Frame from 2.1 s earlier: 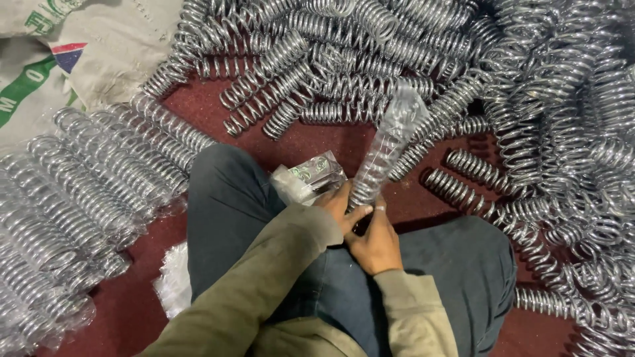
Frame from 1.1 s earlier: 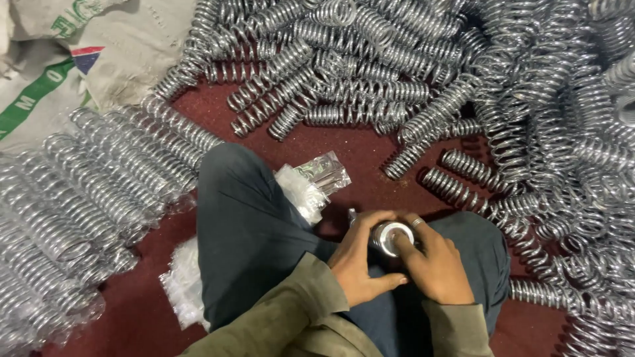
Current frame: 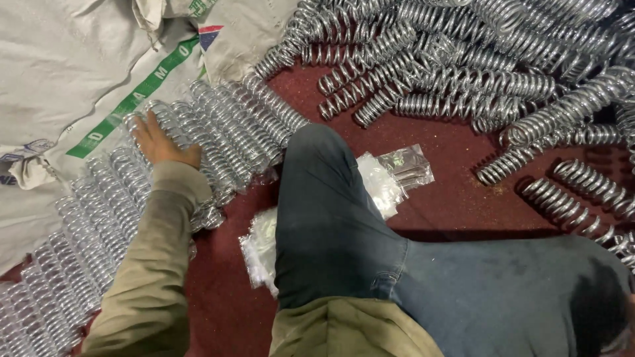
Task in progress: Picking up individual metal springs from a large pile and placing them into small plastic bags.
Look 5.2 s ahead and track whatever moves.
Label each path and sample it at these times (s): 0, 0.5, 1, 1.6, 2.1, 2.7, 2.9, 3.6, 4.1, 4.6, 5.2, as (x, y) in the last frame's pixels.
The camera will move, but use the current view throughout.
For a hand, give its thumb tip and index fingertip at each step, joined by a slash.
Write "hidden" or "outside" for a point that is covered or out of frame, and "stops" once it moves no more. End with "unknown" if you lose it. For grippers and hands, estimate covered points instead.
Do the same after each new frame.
metal coil spring: (564, 211) (564, 211) (511, 201) (475, 208) (484, 207) (484, 207) (484, 207) (472, 211) (473, 215) (454, 183) (453, 235)
clear plastic bag: (407, 168) (407, 168) (401, 158) (441, 157) (460, 282) (430, 285) (434, 277) (467, 219) (475, 208) (458, 180) (454, 234)
left hand: (196, 151)/(154, 114) (347, 156)/(349, 143) (389, 160)/(383, 151) (428, 124)/(440, 118) (460, 223)/(467, 233) (461, 202)/(462, 218) (468, 198)/(470, 211) (440, 191)/(432, 196) (445, 217)/(461, 195) (452, 230)/(436, 182) (489, 280)/(505, 249)

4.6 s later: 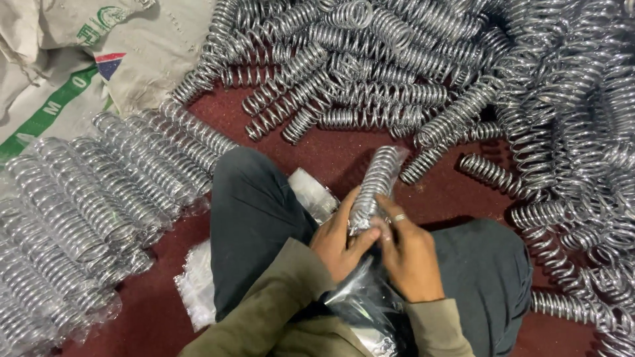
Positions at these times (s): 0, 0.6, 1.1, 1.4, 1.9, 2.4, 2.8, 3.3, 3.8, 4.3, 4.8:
metal coil spring: (374, 188) (381, 237) (284, 181) (123, 145) (114, 169) stops
metal coil spring: (427, 162) (427, 162) (427, 162) (427, 162) (427, 162) (446, 165) (455, 166) (391, 195) (394, 190) stops
clear plastic bag: (376, 186) (381, 237) (283, 179) (123, 145) (114, 169) stops
clear plastic bag: (365, 305) (365, 305) (365, 305) (365, 305) (365, 305) (391, 277) (361, 233) (327, 201) (365, 251) (387, 307) (384, 253)
left hand: (379, 233)/(361, 189) (417, 274)/(425, 243) (308, 201)/(286, 168) (159, 177)/(104, 136) (268, 203)/(256, 179) (383, 256)/(372, 240) (344, 217)/(348, 209) (311, 195)/(319, 184) (334, 244)/(341, 251) (384, 252)/(398, 249) (388, 185)/(389, 195)
right hand: (380, 227)/(381, 198) (417, 255)/(410, 213) (306, 278)/(322, 214) (351, 287)/(351, 244) (428, 175)/(458, 181) (427, 173)/(436, 175) (449, 192)/(439, 176) (365, 209)/(382, 185) (415, 201)/(410, 199) (419, 240)/(419, 246) (421, 191)/(421, 192)

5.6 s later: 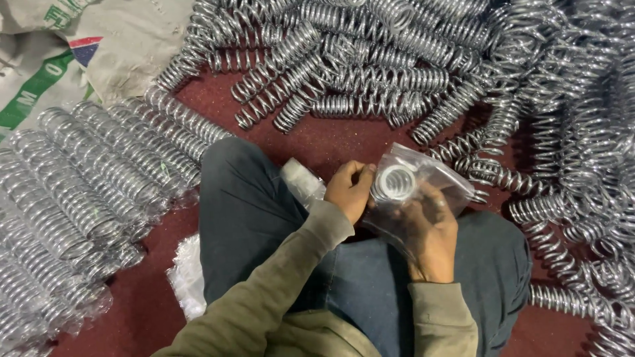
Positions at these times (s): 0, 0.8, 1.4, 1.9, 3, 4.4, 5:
metal coil spring: (393, 184) (389, 184) (382, 178) (385, 185) (379, 201) (370, 240) (83, 189)
clear plastic bag: (415, 198) (394, 195) (388, 180) (382, 185) (379, 198) (371, 239) (84, 189)
left hand: (370, 169)/(373, 180) (358, 179)/(354, 182) (351, 178)/(351, 183) (348, 187)/(343, 183) (370, 222)/(365, 189) (413, 284)/(420, 247) (132, 231)/(62, 208)
right hand: (399, 198)/(408, 182) (392, 190)/(403, 183) (385, 200)/(391, 195) (382, 195)/(397, 184) (388, 214)/(395, 188) (401, 251)/(399, 226) (307, 275)/(310, 206)

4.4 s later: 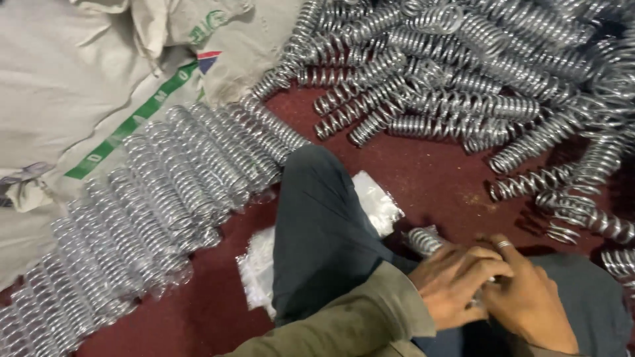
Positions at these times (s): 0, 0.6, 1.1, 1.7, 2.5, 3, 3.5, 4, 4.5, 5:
metal coil spring: (444, 258) (205, 170) (156, 186) stops
metal coil spring: (587, 186) (587, 186) (587, 186) (550, 202) (467, 225) (484, 226) (484, 226) (484, 226) (474, 221) (462, 218)
clear plastic bag: (444, 258) (205, 170) (156, 186) stops
clear plastic bag: hidden hidden hidden hidden (385, 157) (457, 211) (434, 315) (421, 279) (439, 261) (449, 198)
left hand: (495, 308)/(508, 271) (237, 210)/(189, 183) (170, 202)/(154, 185) (364, 179)/(360, 176) (390, 146)/(385, 144) (459, 238)/(452, 191) (481, 275)/(486, 279) (462, 220)/(466, 232) (453, 200)/(454, 211) (429, 211)/(423, 212)
right hand: (478, 275)/(477, 249) (386, 277)/(397, 212) (557, 213)/(599, 214) (528, 233)/(551, 225) (462, 217)/(491, 206) (513, 206)/(505, 206) (514, 272)/(515, 282) (503, 248)/(497, 252) (494, 210)/(479, 216) (456, 217)/(457, 215)

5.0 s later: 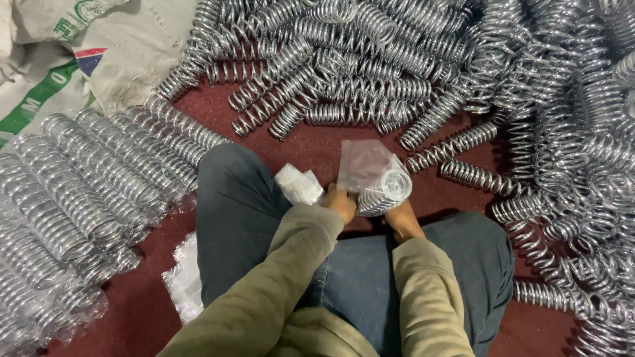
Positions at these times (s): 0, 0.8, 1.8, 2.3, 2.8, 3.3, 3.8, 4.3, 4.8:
metal coil spring: (383, 193) (389, 162) (376, 210) (141, 169) outside outside stops
metal coil spring: (452, 146) (452, 146) (452, 146) (452, 146) (452, 146) (452, 146) (453, 151) (427, 156) (386, 201)
clear plastic bag: (373, 177) (396, 152) (378, 210) (145, 168) outside outside stops
stack of clear plastic bags: (183, 278) (183, 278) (183, 278) (183, 278) (183, 278) (187, 266) (307, 200) (312, 180) (312, 180)
left hand: (353, 191)/(349, 193) (377, 203)/(361, 184) (385, 256)/(374, 198) (172, 191)/(106, 158) outside (209, 315)/(201, 277) (198, 262)/(191, 238) (308, 189)/(295, 173) (292, 175)/(298, 171)
right hand: (378, 193)/(380, 191) (356, 225)/(380, 196) (395, 222)/(389, 189) (268, 270)/(269, 212) (359, 252)/(357, 233) (330, 248)/(325, 231) (405, 187)/(418, 170) (411, 149)/(435, 160) (383, 190)/(401, 197)

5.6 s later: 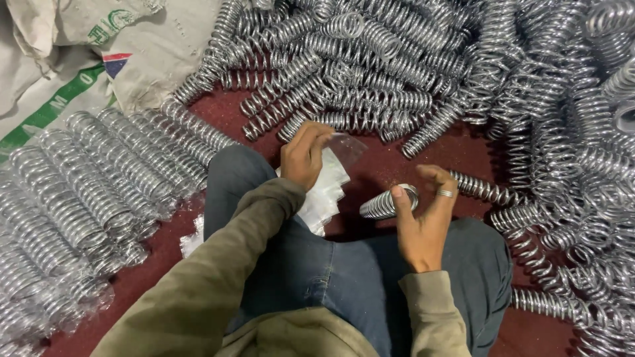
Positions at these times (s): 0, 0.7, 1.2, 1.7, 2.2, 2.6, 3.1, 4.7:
metal coil spring: (388, 202) (397, 202) (397, 202) (396, 207) (393, 210) (395, 212) (385, 203) (3, 203)
clear plastic bag: (339, 154) (383, 277) (404, 240) (392, 212) (401, 208) (402, 210) (385, 202) (2, 203)
left hand: (327, 135)/(334, 135) (393, 252)/(396, 251) (391, 193)/(388, 203) (373, 193)/(375, 200) (364, 197)/(360, 200) (383, 219)/(379, 195) (381, 229)/(378, 188) (47, 219)/outside
right hand: (395, 188)/(423, 174) (428, 238)/(422, 245) (424, 201)/(421, 205) (396, 204)/(394, 202) (378, 204)/(387, 188) (371, 229)/(389, 202) (398, 196)/(395, 187) (441, 238)/(448, 212)

